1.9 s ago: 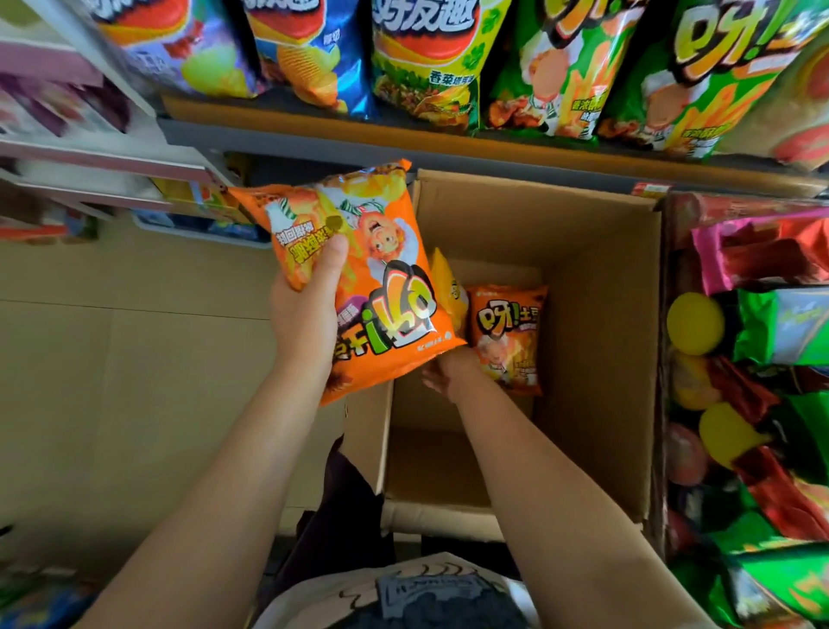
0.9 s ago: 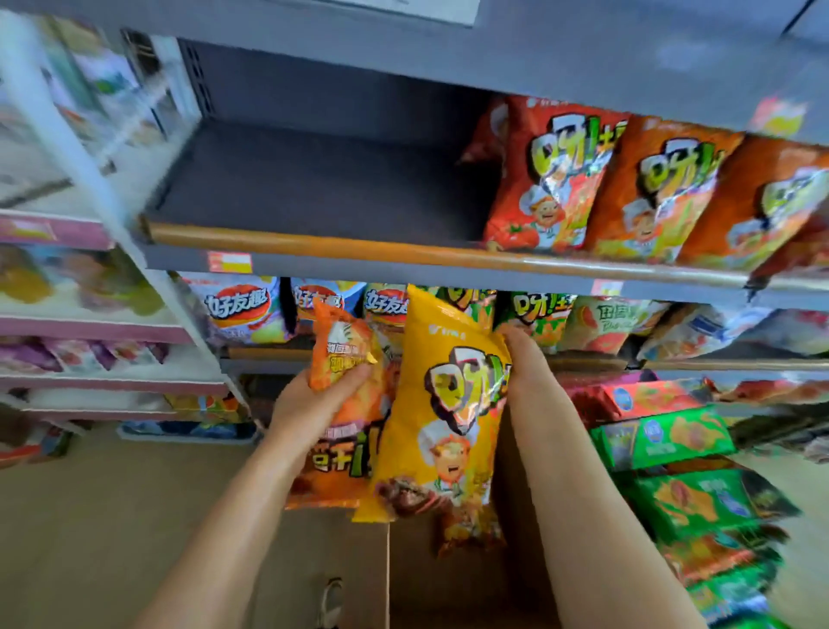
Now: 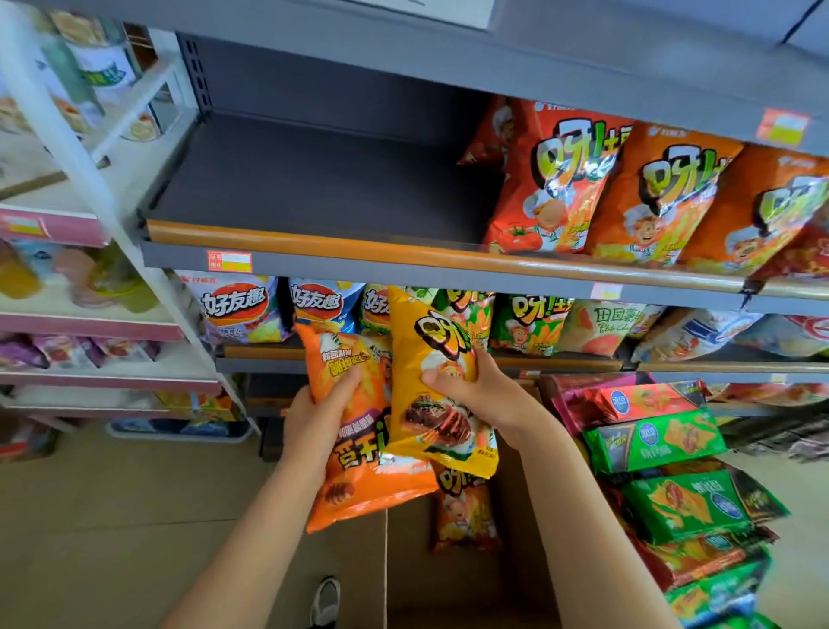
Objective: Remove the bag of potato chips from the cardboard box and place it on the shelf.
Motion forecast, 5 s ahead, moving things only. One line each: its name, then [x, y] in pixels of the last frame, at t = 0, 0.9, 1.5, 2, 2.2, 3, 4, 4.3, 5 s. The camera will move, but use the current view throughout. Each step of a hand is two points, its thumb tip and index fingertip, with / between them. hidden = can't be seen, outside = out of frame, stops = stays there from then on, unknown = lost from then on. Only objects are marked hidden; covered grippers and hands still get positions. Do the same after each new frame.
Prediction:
orange chip bag: [363, 428] [338, 292] [341, 288] [338, 284] [340, 286] [419, 174] [391, 337] [409, 289] [388, 173]
yellow chip bag: [440, 383] [427, 161] [416, 138] [434, 121] [435, 120] hidden [439, 135] stops
left hand: [361, 365]/[345, 378] [343, 242]/[307, 197] [344, 226]/[323, 225] [344, 224]/[324, 222] [344, 223]/[322, 221] [410, 152]/[397, 186] [367, 332]/[381, 289] [387, 261]/[378, 167] [384, 147]/[367, 161]
right hand: [417, 372]/[464, 340] [412, 123]/[470, 129] [411, 127]/[450, 132] [429, 112]/[483, 123] [418, 114]/[467, 138] [444, 194]/[465, 189] [391, 338]/[400, 279] [419, 307]/[438, 257] [491, 185]/[495, 179]

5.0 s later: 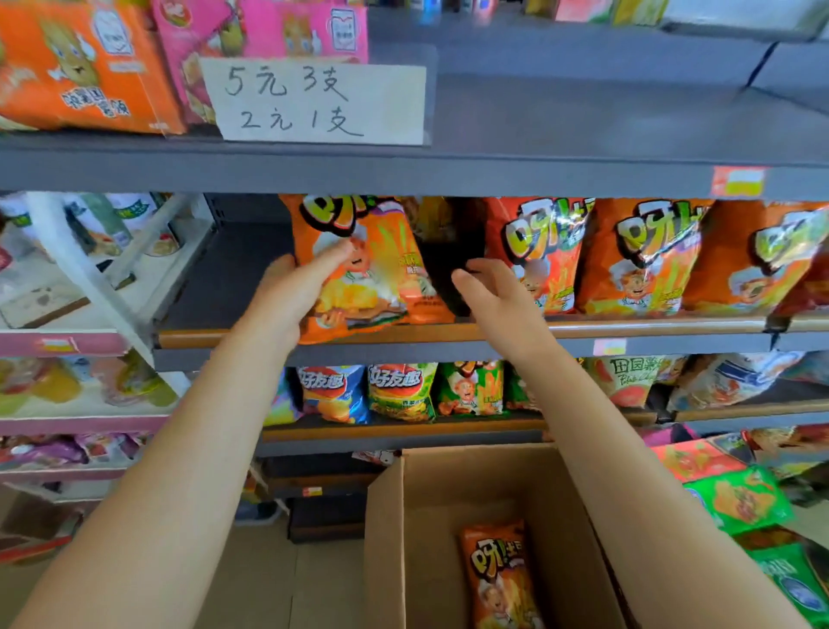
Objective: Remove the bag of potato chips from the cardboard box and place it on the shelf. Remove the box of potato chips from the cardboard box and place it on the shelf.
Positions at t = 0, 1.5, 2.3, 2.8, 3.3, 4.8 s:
orange chip bag: [500, 577] [500, 563] [478, 532] [423, 283] [444, 256] [443, 249]
green chip box: [738, 501] [738, 501] [738, 501] [738, 501] [738, 501] [718, 507]
left hand: [354, 245]/[343, 257] [412, 553]/[391, 541] [437, 525]/[406, 502] [430, 362]/[391, 301] [427, 261]/[421, 255] [700, 493]/[665, 443]
right hand: [456, 268]/[465, 257] [500, 569]/[513, 570] [496, 548]/[507, 555] [482, 360]/[478, 335] [461, 305]/[467, 294] [756, 517]/[760, 480]

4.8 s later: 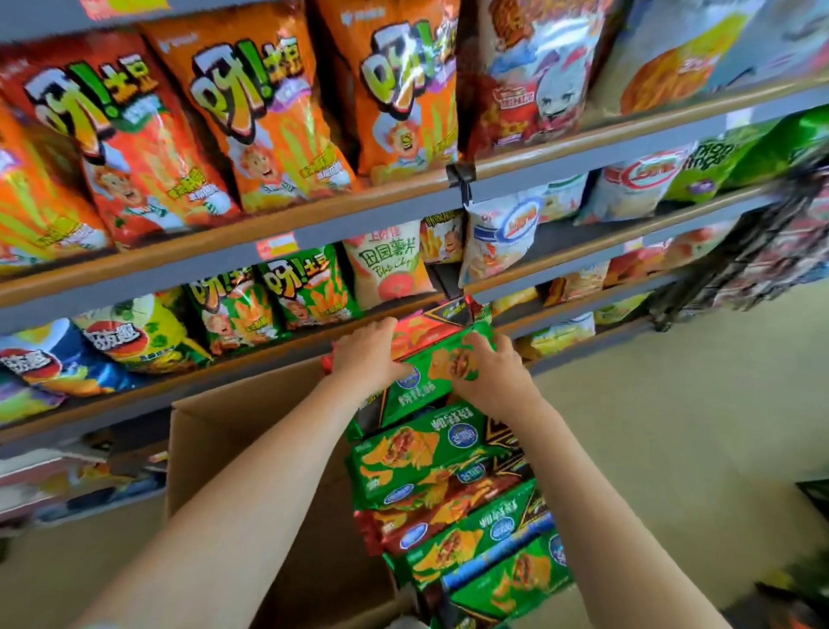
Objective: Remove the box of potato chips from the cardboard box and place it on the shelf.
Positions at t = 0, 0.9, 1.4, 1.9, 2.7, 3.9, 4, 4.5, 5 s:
red chip box: [412, 332] [395, 302] [348, 317] [344, 364] [271, 392] outside outside outside outside
green chip box: [425, 376] [414, 375] [425, 365] [423, 356] [361, 390] [37, 485] [39, 476] outside hidden
left hand: [415, 366]/[393, 327] [386, 339]/[365, 316] [360, 350]/[366, 334] [371, 386]/[361, 374] [317, 373]/[294, 344] outside outside outside outside
right hand: [454, 375]/[472, 338] [456, 346]/[484, 353] [457, 343]/[487, 341] [454, 324]/[480, 319] [355, 305]/[390, 300] outside outside outside outside

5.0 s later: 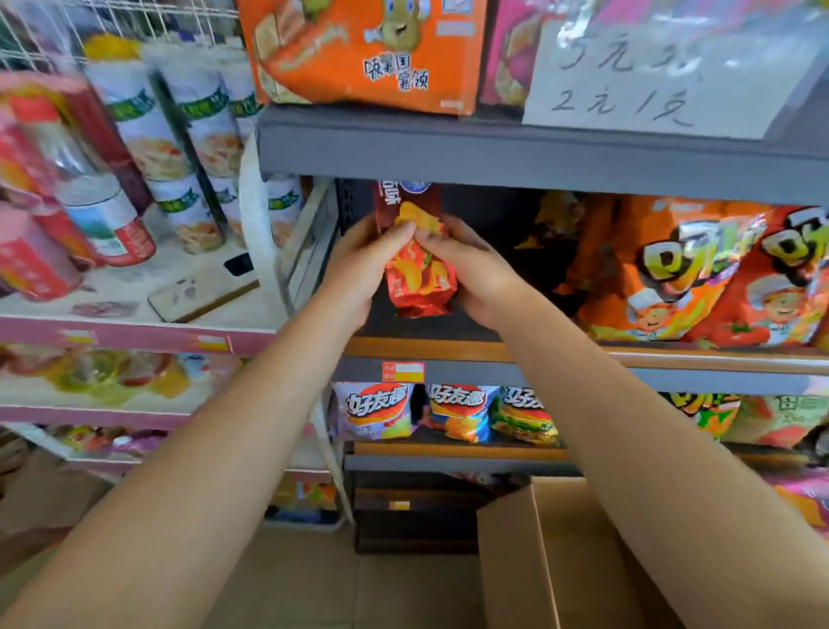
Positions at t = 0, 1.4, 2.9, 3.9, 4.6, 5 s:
red chip box: [414, 244] [394, 209] hidden [396, 209] stops
green chip box: hidden hidden outside [697, 601] hidden hidden
red chip box: hidden hidden outside outside [581, 542] [524, 449]
left hand: [416, 230]/[412, 220] [397, 227]/[380, 208] outside [722, 574]/[699, 558] [577, 528]/[548, 494] [527, 490]/[493, 440]
right hand: [412, 242]/[416, 231] [395, 226]/[413, 195] outside outside [585, 586]/[546, 519] [526, 466]/[518, 429]

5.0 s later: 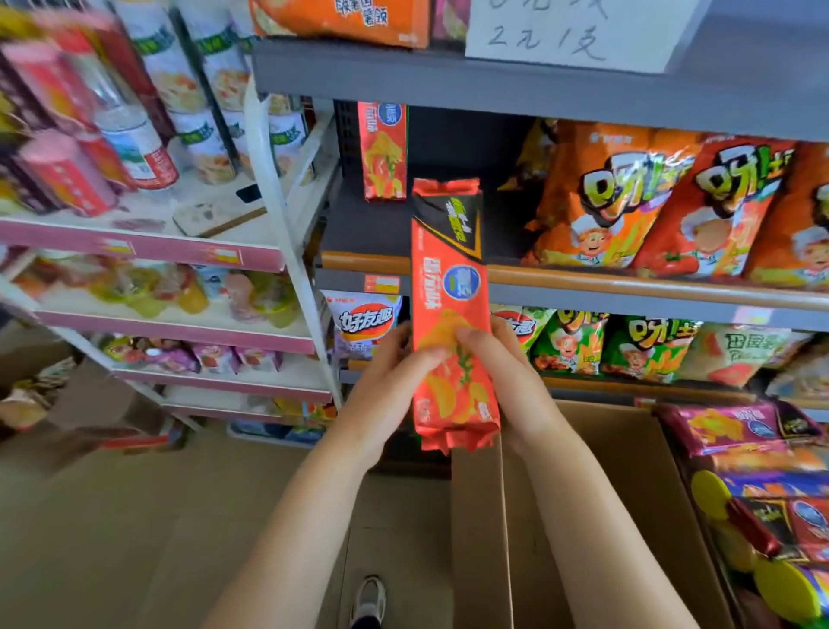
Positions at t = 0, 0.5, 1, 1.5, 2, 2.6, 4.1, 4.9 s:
green chip box: hidden [387, 262] hidden hidden hidden [397, 170] stops
red chip box: [451, 315] [381, 180] [376, 174] [380, 173] [375, 170] [366, 171] stops
red chip box: [784, 525] [784, 525] [784, 525] [784, 525] [784, 525] [784, 525] [769, 492] [787, 462]
left hand: [453, 348]/[439, 323] [376, 193]/[384, 186] [377, 181]/[370, 163] [376, 173]/[368, 154] [375, 166]/[362, 152] [391, 239]/[396, 240] [694, 416]/[649, 420] [727, 464]/[693, 422]
right hand: [453, 329]/[460, 316] [383, 201]/[384, 196] [368, 186]/[383, 173] [367, 183]/[386, 173] [362, 179]/[403, 167] [452, 272]/[445, 276] outside outside

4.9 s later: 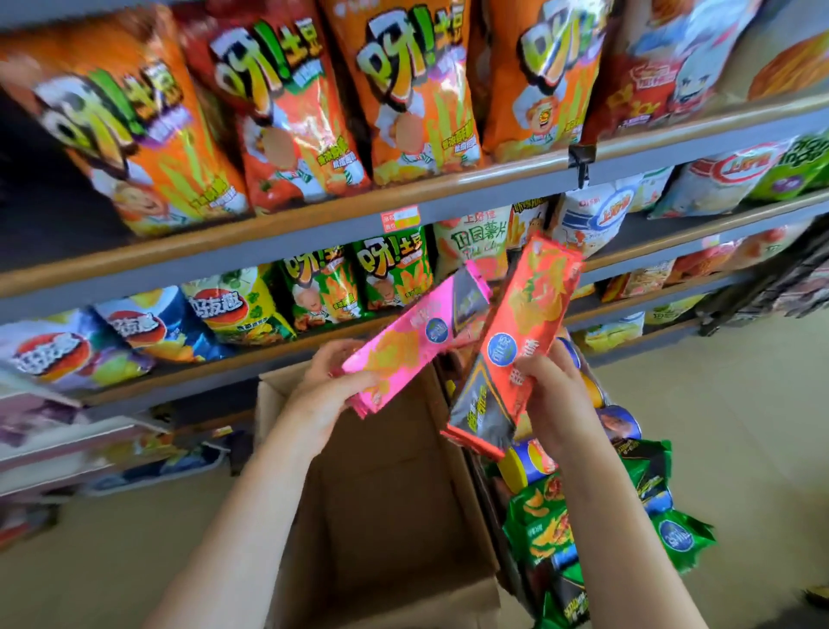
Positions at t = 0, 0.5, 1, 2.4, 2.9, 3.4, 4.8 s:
pink chip box: [414, 337] [325, 477] [326, 531] hidden hidden hidden hidden
red chip box: [514, 344] [339, 465] [332, 513] [109, 353] outside outside outside
left hand: [387, 385]/[367, 350] [291, 337]/[290, 337] [289, 356]/[307, 371] [60, 363]/[89, 346] outside outside [13, 237]/[31, 236]
right hand: [512, 359]/[510, 332] [373, 395]/[356, 399] [331, 460]/[328, 469] [165, 309]/[191, 290] outside outside [92, 270]/[73, 278]

